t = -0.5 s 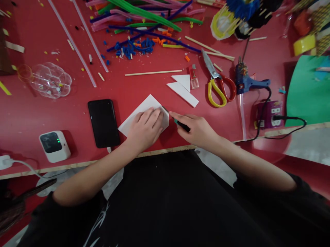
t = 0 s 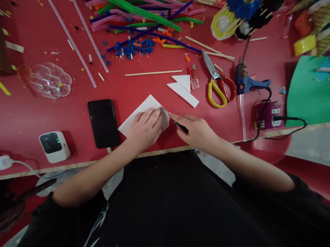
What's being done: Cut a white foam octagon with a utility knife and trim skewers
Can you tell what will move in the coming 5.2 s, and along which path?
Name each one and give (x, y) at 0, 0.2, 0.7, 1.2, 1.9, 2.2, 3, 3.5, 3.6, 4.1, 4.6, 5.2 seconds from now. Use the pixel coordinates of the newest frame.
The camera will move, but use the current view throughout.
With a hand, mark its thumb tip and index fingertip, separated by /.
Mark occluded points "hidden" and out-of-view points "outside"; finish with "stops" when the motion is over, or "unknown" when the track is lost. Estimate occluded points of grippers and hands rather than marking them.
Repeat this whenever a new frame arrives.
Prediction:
green and black utility knife: (182, 127) (182, 126) (181, 127) (185, 131) (194, 135) (221, 124) stops
white foam octagon: (157, 117) (157, 117) (157, 117) (157, 117) (157, 117) (156, 119) (153, 121) (150, 121) (151, 120) (152, 122) (153, 123) (155, 90)
large white foam sheet piece: (133, 126) (133, 126) (133, 126) (133, 126) (133, 126) (143, 132) (139, 134) (136, 131) (136, 132) (137, 133) (137, 135) (143, 112)
white foam triangle scrap: (184, 81) (184, 81) (184, 81) (184, 81) (184, 81) (184, 81) (184, 81) (184, 81) (184, 81) (170, 82) hidden hidden
white foam strip scrap: (185, 95) (185, 95) (185, 95) (185, 95) (185, 95) (185, 95) (185, 95) (174, 88) (173, 88) (168, 93) hidden hidden
left hand: (161, 127)/(162, 113) (160, 127)/(163, 114) (156, 129)/(164, 114) (159, 129)/(164, 115) (161, 128)/(165, 114) (155, 116)/(145, 99) (145, 114)/(140, 110) (137, 113)/(132, 110) (137, 113)/(131, 109) (139, 114)/(134, 110) (139, 116)/(134, 113) (132, 87)/(130, 85)
right hand: (179, 126)/(168, 114) (179, 125)/(167, 115) (179, 125)/(166, 115) (183, 129)/(170, 118) (189, 135)/(178, 123) (212, 122)/(207, 109) (166, 110)/(163, 107) (180, 95)/(177, 96) (178, 95)/(174, 97) (163, 100)/(167, 82) (162, 99)/(157, 90) (169, 83)/(156, 79)

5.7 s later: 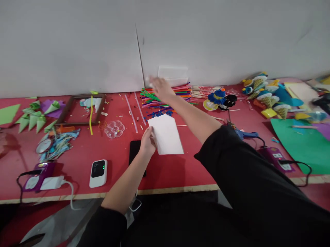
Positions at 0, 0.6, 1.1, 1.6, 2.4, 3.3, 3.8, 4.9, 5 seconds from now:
white foam octagon: (168, 126) (183, 141) (184, 151) (184, 150) (184, 149) (176, 142) (186, 150) (172, 158) (172, 158)
large white foam sheet piece: (167, 139) (179, 158) (179, 166) (180, 165) (180, 163) (183, 130) (184, 164) (184, 171) (185, 171)
left hand: (154, 126)/(153, 131) (172, 139)/(167, 136) (176, 141)/(174, 143) (176, 140)/(173, 142) (175, 139)/(174, 142) (172, 138)/(167, 133) (179, 151)/(177, 149) (182, 154)/(179, 156) (182, 154)/(179, 156)
right hand: (156, 89)/(150, 78) (181, 138)/(180, 138) (179, 148)/(179, 149) (180, 147)/(180, 147) (182, 144)/(180, 144) (181, 151)/(178, 140) (183, 146)/(188, 151) (182, 153)/(179, 154) (182, 152)/(179, 154)

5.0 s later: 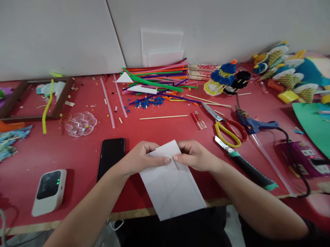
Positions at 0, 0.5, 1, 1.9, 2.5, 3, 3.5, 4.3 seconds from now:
white foam octagon: (157, 167) (155, 159) (158, 143) (157, 150) (157, 151) (151, 142) stops
large white foam sheet piece: (176, 188) (177, 172) (176, 133) (176, 138) (176, 139) (170, 125) (170, 120) (174, 119)
left hand: (172, 161)/(168, 163) (167, 148)/(163, 147) (152, 130)/(152, 125) (163, 142)/(160, 134) (163, 142)/(159, 134) (161, 139)/(154, 125) (158, 136)/(152, 126) (159, 138)/(154, 127)
right hand: (171, 159)/(168, 159) (172, 152)/(173, 152) (182, 131)/(178, 128) (176, 137)/(173, 134) (176, 137)/(174, 134) (175, 136)/(175, 131) (170, 142)/(168, 137) (171, 142)/(169, 140)

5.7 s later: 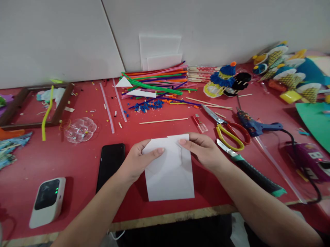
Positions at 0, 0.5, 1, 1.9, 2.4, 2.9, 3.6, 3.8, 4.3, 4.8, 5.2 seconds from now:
white foam octagon: (163, 154) (164, 156) (166, 156) (162, 173) (161, 177) (163, 170) (149, 127) (147, 129) (146, 134) (147, 135) (138, 130)
large white foam sheet piece: (171, 178) (173, 183) (175, 184) (163, 206) (161, 214) (170, 201) (176, 129) (173, 127) (175, 128) (178, 122) (177, 112)
left hand: (166, 150)/(163, 146) (167, 152)/(164, 149) (168, 152)/(165, 148) (174, 161)/(171, 163) (175, 165)/(171, 167) (170, 153)/(166, 156) (152, 136)/(147, 131) (153, 137)/(147, 128) (150, 135)/(145, 129) (150, 137)/(144, 128) (142, 132)/(137, 128)
right hand: (179, 141)/(176, 146) (180, 143)/(178, 148) (180, 142)/(183, 151) (172, 162)/(175, 166) (173, 165)/(175, 169) (174, 156)/(174, 157) (180, 139)/(179, 130) (176, 141)/(174, 135) (177, 141)/(175, 137) (179, 137)/(179, 134) (177, 127)/(178, 128)

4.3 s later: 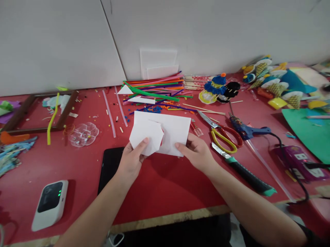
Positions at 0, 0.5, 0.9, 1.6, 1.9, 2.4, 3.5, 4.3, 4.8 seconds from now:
green and black utility knife: (242, 169) (242, 169) (242, 169) (242, 169) (242, 169) (234, 164) (183, 120) (181, 137) (186, 137)
white foam octagon: (146, 138) (147, 138) (139, 134) (138, 132) (152, 138) (155, 145) (130, 133) (146, 139) (150, 142)
large white foam sheet piece: (173, 132) (175, 127) (174, 117) (121, 93) stops
left hand: (150, 138)/(145, 133) (150, 140)/(144, 132) (142, 136)/(138, 132) (142, 136)/(137, 133) (126, 131)/(148, 131) (158, 147)/(153, 137) (124, 132)/(125, 125) (145, 138)/(141, 132) (150, 140)/(147, 133)
right hand: (174, 144)/(173, 140) (176, 140)/(177, 138) (174, 131)/(176, 133) (146, 108)/(150, 121) (164, 137)/(162, 136) (218, 159)/(225, 150) (171, 119)/(173, 124) (182, 138)/(185, 130) (181, 144)/(181, 141)

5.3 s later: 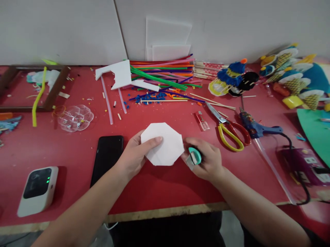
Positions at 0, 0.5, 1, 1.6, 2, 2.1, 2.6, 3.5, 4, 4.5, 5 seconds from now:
green and black utility knife: (194, 155) (211, 149) (203, 159) (194, 150) (191, 154) (191, 154) (190, 156) (190, 158) stops
white foam octagon: (162, 144) (172, 138) (167, 151) (163, 156) (163, 158) (162, 157) (162, 156) (163, 157) (164, 160) stops
left hand: (164, 139)/(159, 134) (154, 129)/(156, 133) (166, 151)/(166, 137) (168, 144)/(158, 139) (170, 154)/(159, 141) (169, 151)/(158, 140) (170, 150)/(158, 142) (170, 153)/(158, 144) (170, 155)/(158, 145) (172, 158)/(160, 147) (171, 161)/(160, 149)
right hand: (183, 156)/(183, 147) (189, 147)/(194, 151) (185, 156)/(190, 160) (194, 162)/(185, 146) (193, 165)/(181, 145) (193, 164)/(181, 147) (192, 161)/(180, 150) (192, 162)/(178, 151) (193, 163)/(177, 151) stops

